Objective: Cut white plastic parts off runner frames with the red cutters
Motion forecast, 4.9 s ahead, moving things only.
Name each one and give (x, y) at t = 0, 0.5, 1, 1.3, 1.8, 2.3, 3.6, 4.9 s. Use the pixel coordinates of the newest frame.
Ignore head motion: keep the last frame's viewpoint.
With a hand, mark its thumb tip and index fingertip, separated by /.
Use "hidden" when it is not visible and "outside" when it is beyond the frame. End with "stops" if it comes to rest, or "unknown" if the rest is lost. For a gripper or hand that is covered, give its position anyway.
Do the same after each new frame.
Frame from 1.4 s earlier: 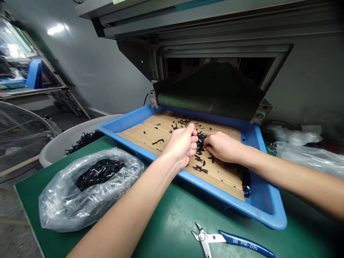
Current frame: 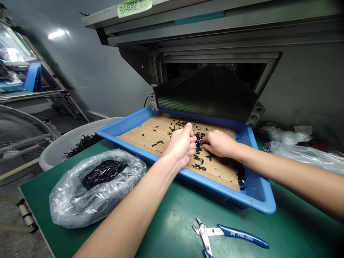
handful of small black plastic parts: hidden hidden (193, 143) (184, 145) (176, 135) (175, 134) (176, 136) (179, 141)
left hand: (191, 123)/(191, 134) (189, 122)/(190, 134) (194, 131)/(195, 139) (186, 130)/(186, 133) (173, 124)/(174, 131) (174, 124)/(175, 131) (176, 124)/(177, 133) (180, 127)/(182, 129)
right hand: (204, 146)/(206, 148) (203, 144)/(206, 147) (206, 139)/(202, 139) (183, 141)/(182, 144) (196, 143)/(196, 145) (198, 144)/(199, 148) (194, 145)/(190, 148) (183, 133)/(176, 135)

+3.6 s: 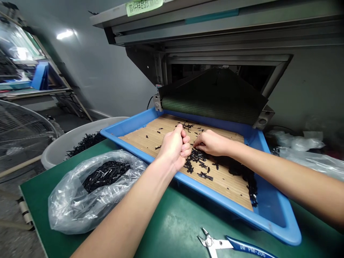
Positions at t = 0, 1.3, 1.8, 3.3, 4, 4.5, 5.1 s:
right hand: (198, 148)/(195, 151) (190, 135)/(182, 137) (195, 153)/(194, 156) (197, 150)/(198, 152) (196, 143)/(193, 140) (193, 142)/(195, 143) (192, 141)/(197, 144)

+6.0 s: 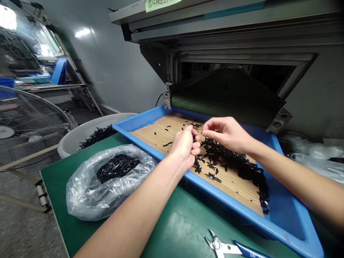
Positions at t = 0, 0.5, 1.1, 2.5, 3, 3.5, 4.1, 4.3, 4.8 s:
handful of small black plastic parts: (193, 138) (195, 137) (194, 137) (189, 134) (189, 134) (194, 145) (191, 136) (189, 138) (192, 136)
left hand: (192, 128)/(195, 133) (194, 126)/(196, 133) (193, 126)/(195, 132) (186, 121)/(189, 129) (187, 121)/(188, 130) (199, 129)/(200, 131) (191, 124)/(192, 131) (190, 127)/(192, 131) (194, 125)/(194, 131)
right hand: (202, 137)/(203, 138) (218, 166)/(218, 165) (209, 156)/(212, 161) (205, 154)/(204, 154) (206, 158)/(208, 163) (197, 137)/(191, 136) (209, 158)/(209, 161) (209, 148)/(209, 152) (210, 125)/(205, 127)

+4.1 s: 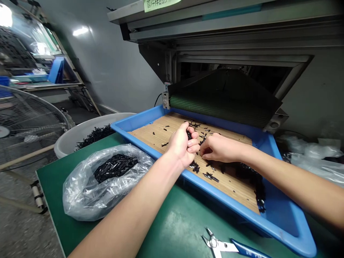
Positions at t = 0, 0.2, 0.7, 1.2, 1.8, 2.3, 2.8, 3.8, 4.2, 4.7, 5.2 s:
right hand: (207, 158)/(207, 161) (207, 148)/(207, 152) (208, 125)/(203, 126) (221, 162)/(222, 158) (217, 148)/(218, 151) (208, 140)/(207, 143) (206, 144)/(205, 147) (203, 153)/(203, 156) (209, 127)/(213, 130) (205, 135)/(206, 137) (203, 140)/(207, 141)

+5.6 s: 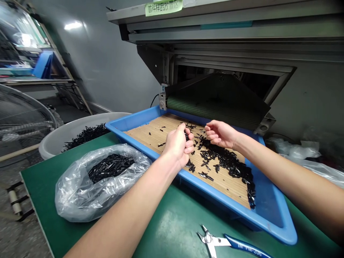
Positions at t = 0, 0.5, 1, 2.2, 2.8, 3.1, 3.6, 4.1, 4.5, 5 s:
right hand: (206, 126)/(212, 131) (203, 152)/(204, 152) (206, 139)/(210, 141) (203, 144)/(212, 146) (211, 130)/(214, 133) (204, 153)/(211, 153) (207, 155)/(206, 154) (208, 154)/(211, 154) (213, 125)/(217, 129) (205, 138)/(217, 141)

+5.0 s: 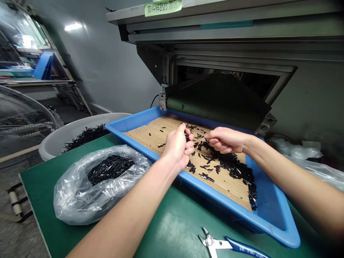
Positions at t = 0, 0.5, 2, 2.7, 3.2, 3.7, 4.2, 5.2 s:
handful of small black plastic parts: (187, 137) (186, 137) (187, 138) (178, 135) (172, 133) (172, 133) (169, 132) (153, 126)
right hand: (205, 139)/(217, 142) (204, 150)/(202, 151) (200, 128)/(206, 134) (171, 131)/(170, 134) (191, 141)/(190, 145) (193, 166)/(197, 164) (193, 149)/(193, 151) (180, 140)/(180, 142)

